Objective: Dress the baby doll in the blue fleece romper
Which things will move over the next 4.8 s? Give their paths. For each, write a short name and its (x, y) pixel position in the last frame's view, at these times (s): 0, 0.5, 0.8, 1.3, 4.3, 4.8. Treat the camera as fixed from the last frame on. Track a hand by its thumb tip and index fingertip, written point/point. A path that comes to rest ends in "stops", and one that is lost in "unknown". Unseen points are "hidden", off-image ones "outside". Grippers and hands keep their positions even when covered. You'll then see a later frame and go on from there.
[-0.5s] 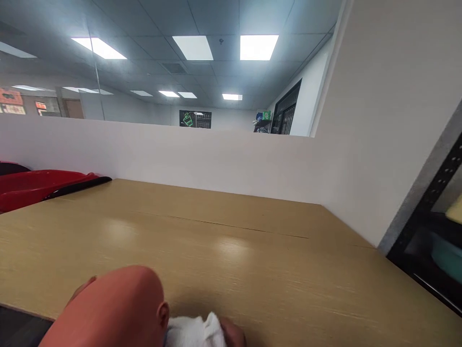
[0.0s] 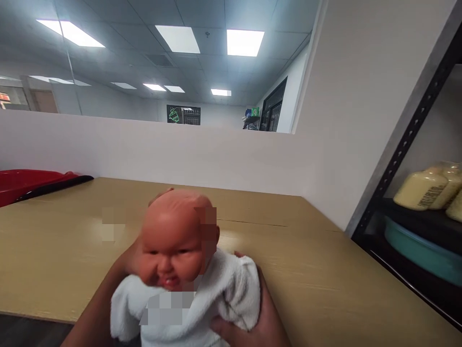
baby doll in white outfit: (191, 313) (216, 263) (226, 244) (228, 240) stops
right hand: (212, 330)/(234, 261) (237, 243)/(244, 228) (242, 222)/(249, 214) (248, 216)/(248, 215) outside unknown

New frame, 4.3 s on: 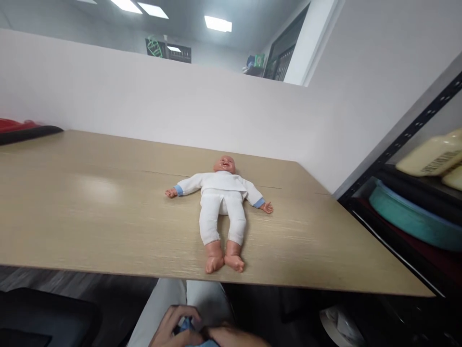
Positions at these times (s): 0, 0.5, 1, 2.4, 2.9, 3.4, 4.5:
blue fleece romper: (196, 337) (202, 333) (212, 325) (230, 240) (233, 248) (226, 258) (216, 265)

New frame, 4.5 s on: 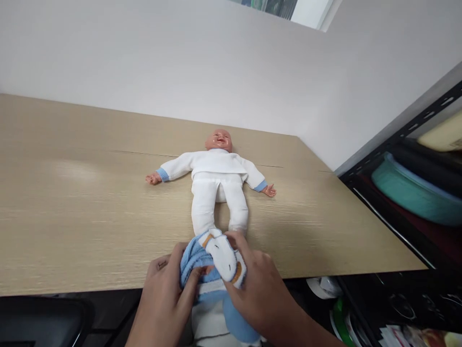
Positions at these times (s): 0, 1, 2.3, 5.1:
blue fleece romper: (215, 273) (218, 246) (223, 246) (244, 250)
left hand: (202, 263)/(199, 259) (200, 239)/(192, 250) (196, 210)/(196, 217) (244, 252)/(236, 250)
right hand: (228, 275)/(219, 241) (227, 254)/(218, 228) (243, 273)/(237, 247) unknown

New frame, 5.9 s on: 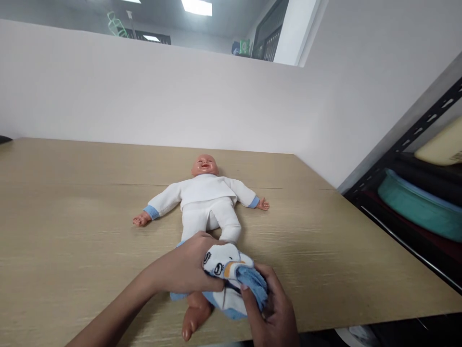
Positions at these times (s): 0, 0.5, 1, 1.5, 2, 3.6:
baby doll in white outfit: (208, 206) (206, 209) (202, 211) (197, 212) (198, 209) (199, 194)
blue fleece romper: (232, 280) (231, 268) (226, 258) (220, 255) (212, 245) (210, 225)
left hand: (224, 288)/(226, 273) (225, 270)/(227, 248) (215, 270)/(228, 242) (225, 269)/(220, 232) (183, 230)/(188, 231) (180, 203)/(185, 200)
right hand: (242, 282)/(242, 270) (244, 269)/(245, 258) (246, 261)/(248, 247) (248, 246)/(239, 237) unknown

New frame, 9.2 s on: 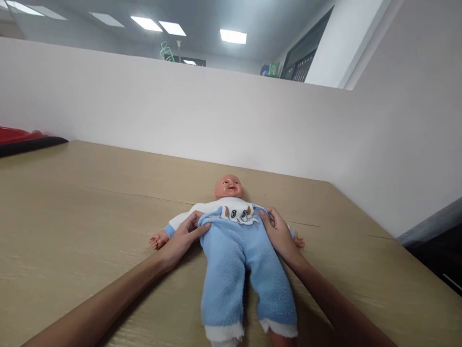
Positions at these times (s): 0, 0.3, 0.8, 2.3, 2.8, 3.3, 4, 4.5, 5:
baby doll in white outfit: (236, 236) (235, 236) (231, 235) (229, 238) (225, 233) (225, 234) (226, 235) (224, 234) (226, 229)
blue fleece romper: (243, 262) (242, 265) (235, 266) (231, 267) (225, 260) stops
left hand: (210, 224)/(207, 224) (205, 216)/(204, 219) (198, 218)/(199, 217) (203, 216)/(192, 210) (193, 220)/(188, 215) (175, 209)/(175, 206) (172, 210)/(173, 207) (212, 201)/(213, 197) (257, 218)/(260, 222)
right hand: (259, 211)/(259, 216) (244, 201)/(241, 196) (185, 221)/(181, 224) (189, 209)/(196, 208) (195, 201)/(198, 198) (220, 191)/(221, 191) (253, 227)/(251, 221) (290, 245)/(291, 230) (274, 210)/(276, 200)

